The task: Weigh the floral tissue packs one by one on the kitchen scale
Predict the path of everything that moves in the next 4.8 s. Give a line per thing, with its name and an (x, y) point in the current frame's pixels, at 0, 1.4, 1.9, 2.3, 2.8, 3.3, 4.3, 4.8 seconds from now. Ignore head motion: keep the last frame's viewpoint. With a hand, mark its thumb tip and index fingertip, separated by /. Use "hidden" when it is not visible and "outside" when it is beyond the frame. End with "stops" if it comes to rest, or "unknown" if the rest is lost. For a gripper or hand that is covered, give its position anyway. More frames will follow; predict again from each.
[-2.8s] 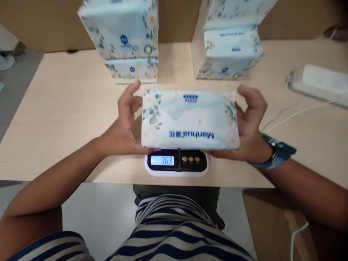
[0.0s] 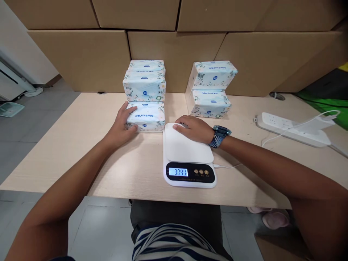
floral Manhua tissue pack: (210, 104) (225, 88) (214, 116) (196, 129) (197, 131) (198, 131) (200, 130) (201, 130)
right hand: (173, 125)/(174, 128) (266, 88)/(230, 83) (230, 146)/(227, 119) (254, 139)/(222, 135) (260, 132)/(221, 141) (246, 136)/(221, 124) stops

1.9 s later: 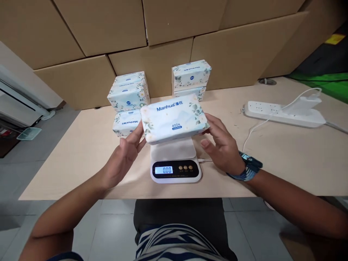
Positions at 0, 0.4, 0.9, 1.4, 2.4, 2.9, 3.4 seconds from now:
floral Manhua tissue pack: (174, 119) (172, 132) (173, 133) (174, 133) stops
left hand: (123, 141)/(151, 119) (139, 155)/(145, 134) (139, 154)/(147, 137) (139, 151)/(149, 137) (140, 154)/(151, 139) (140, 155)/(154, 142) (141, 155)/(154, 141)
right hand: (199, 142)/(195, 118) (220, 133)/(196, 132) (225, 126)/(198, 138) (213, 131)/(196, 123) stops

